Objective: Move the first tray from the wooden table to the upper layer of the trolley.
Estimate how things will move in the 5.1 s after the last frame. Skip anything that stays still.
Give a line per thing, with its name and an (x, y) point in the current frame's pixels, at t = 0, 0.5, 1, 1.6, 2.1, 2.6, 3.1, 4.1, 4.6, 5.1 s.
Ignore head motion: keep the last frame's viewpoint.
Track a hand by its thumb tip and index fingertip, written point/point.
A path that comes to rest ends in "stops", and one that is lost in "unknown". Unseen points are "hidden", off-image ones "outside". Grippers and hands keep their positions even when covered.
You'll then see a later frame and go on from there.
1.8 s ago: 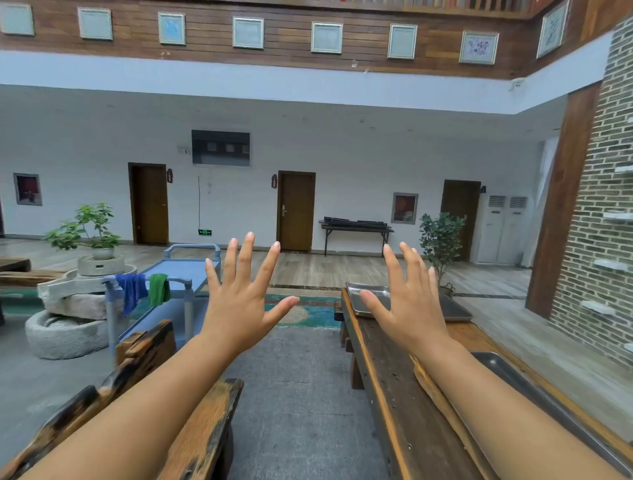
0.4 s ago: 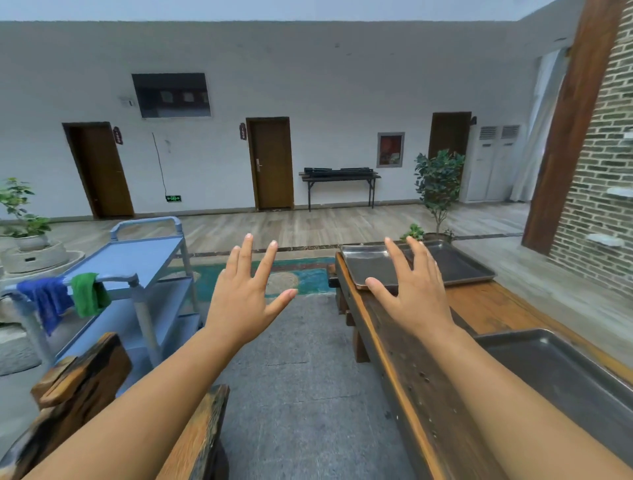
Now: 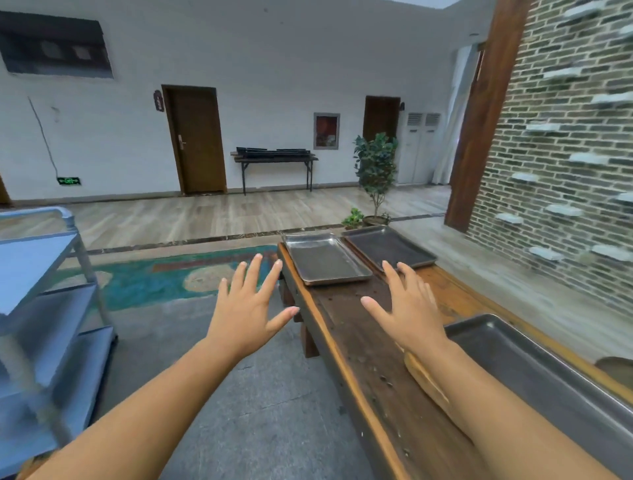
large dark steel tray: (539, 391) (539, 391) (539, 391) (539, 391) (539, 391) (523, 400) (496, 333) (320, 235) (238, 221) (250, 210)
left hand: (296, 304)/(278, 259) (379, 285)/(376, 257) (474, 305)/(472, 282) (469, 336)/(466, 313) (450, 337)/(434, 313) (443, 336)/(440, 332) (414, 290)/(421, 286) (244, 239)/(246, 233) (166, 233)/(168, 227) (191, 216)/(194, 210)
right hand: (366, 294)/(387, 261) (441, 308)/(472, 294) (542, 356)/(587, 358) (602, 467)/outside outside outside outside (400, 251)/(398, 244) (310, 227)/(308, 222) (308, 218)/(306, 214)

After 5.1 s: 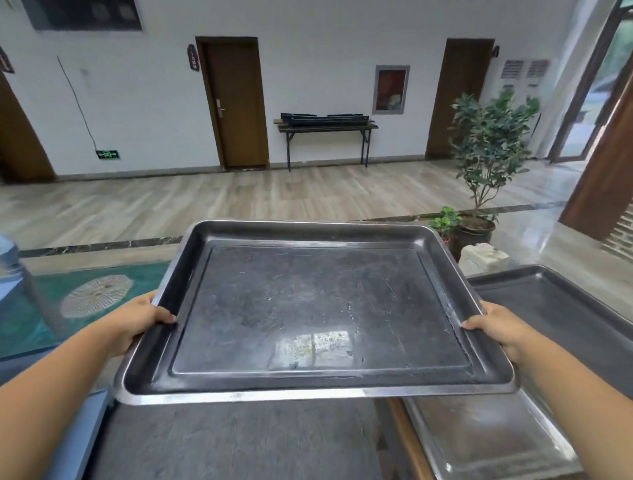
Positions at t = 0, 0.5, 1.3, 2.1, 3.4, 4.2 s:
large dark steel tray: (316, 307) (374, 261) (368, 229) (233, 218) outside outside
left hand: (170, 326)/(179, 305) (280, 252)/(287, 242) (300, 217)/(307, 210) (147, 247)/(149, 238) outside outside
right hand: (466, 327)/(457, 308) (495, 299)/(489, 287) (459, 267)/(459, 261) (312, 210)/(307, 206) (15, 247)/(2, 246) outside

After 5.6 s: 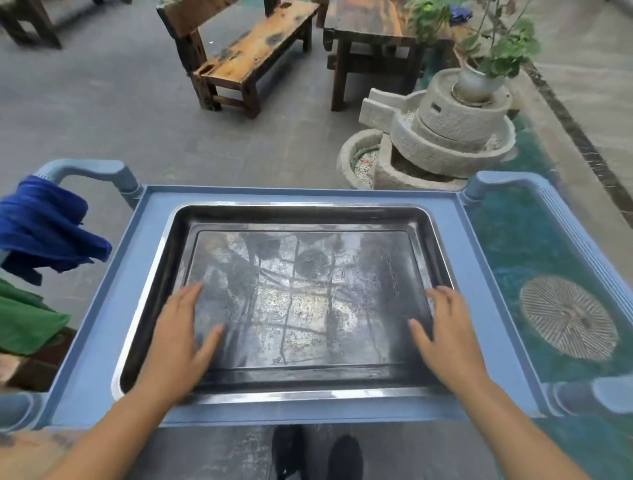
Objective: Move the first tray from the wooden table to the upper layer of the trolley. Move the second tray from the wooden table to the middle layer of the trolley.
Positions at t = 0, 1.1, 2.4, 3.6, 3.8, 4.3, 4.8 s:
large dark steel tray: (295, 297) (295, 306) (264, 300) hidden hidden hidden hidden
left hand: (223, 326)/(202, 284) (285, 409)/(265, 353) (347, 358)/(344, 326) unknown
right hand: (413, 321)/(428, 292) (364, 384)/(363, 332) (419, 372)/(432, 340) unknown

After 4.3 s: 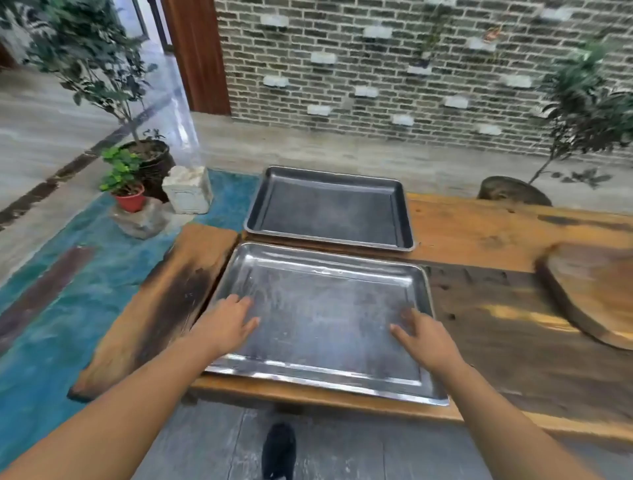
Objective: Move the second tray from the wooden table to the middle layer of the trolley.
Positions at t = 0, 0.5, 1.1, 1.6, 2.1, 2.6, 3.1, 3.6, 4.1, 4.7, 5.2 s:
shiny wet steel tray: (326, 319) (326, 319) (321, 321) (321, 319) (305, 257) (250, 243) (18, 459) hidden hidden hidden hidden
left hand: (258, 316)/(251, 303) (255, 293)/(247, 278) (232, 314)/(210, 304) (216, 309)/(217, 300) (182, 262)/(186, 248) (79, 303)/(79, 277) outside unknown
right hand: (388, 325)/(401, 315) (399, 313)/(416, 308) (423, 346)/(443, 340) (430, 342)/(438, 334) (428, 273)/(428, 267) (376, 220)/(374, 213) (195, 267)/(179, 261) outside unknown

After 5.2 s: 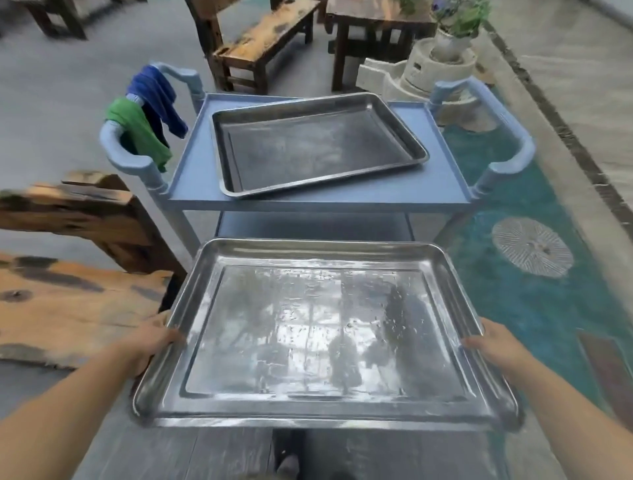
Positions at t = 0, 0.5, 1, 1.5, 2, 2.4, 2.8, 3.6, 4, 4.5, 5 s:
shiny wet steel tray: (324, 332) (307, 296) (321, 257) (324, 229) (319, 230) (317, 235) (315, 235) (308, 230) (308, 229) (314, 235) (311, 230)
left hand: (181, 347)/(181, 335) (184, 305)/(191, 293) (241, 263)/(240, 259) (256, 233)/(256, 230) (251, 234)/(247, 229) (285, 241)/(277, 232) (293, 259)/(286, 249) (302, 258)/(288, 251) (306, 256)/(288, 254) (295, 262)/(283, 258) (303, 239)/(297, 238)
right hand: (467, 345)/(459, 333) (433, 314)/(428, 305) (395, 258)/(401, 254) (394, 234)/(400, 228) (389, 233)/(393, 234) (354, 242)/(363, 236) (345, 253)/(350, 247) (350, 236)/(352, 237) (351, 230)/(356, 237) (352, 243)/(357, 237) (379, 247)/(389, 249)

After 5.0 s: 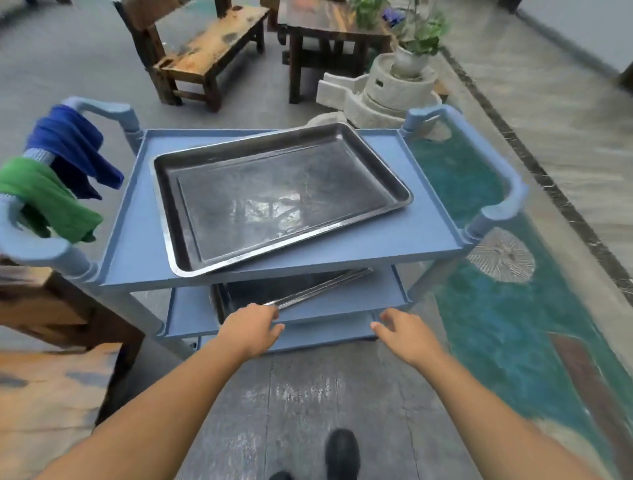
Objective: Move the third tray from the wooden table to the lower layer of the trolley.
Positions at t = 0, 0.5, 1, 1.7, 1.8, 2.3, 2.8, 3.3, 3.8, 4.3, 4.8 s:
left hand: (282, 321)/(274, 316) (518, 458)/(504, 428) unknown
right hand: (373, 321)/(382, 316) outside unknown

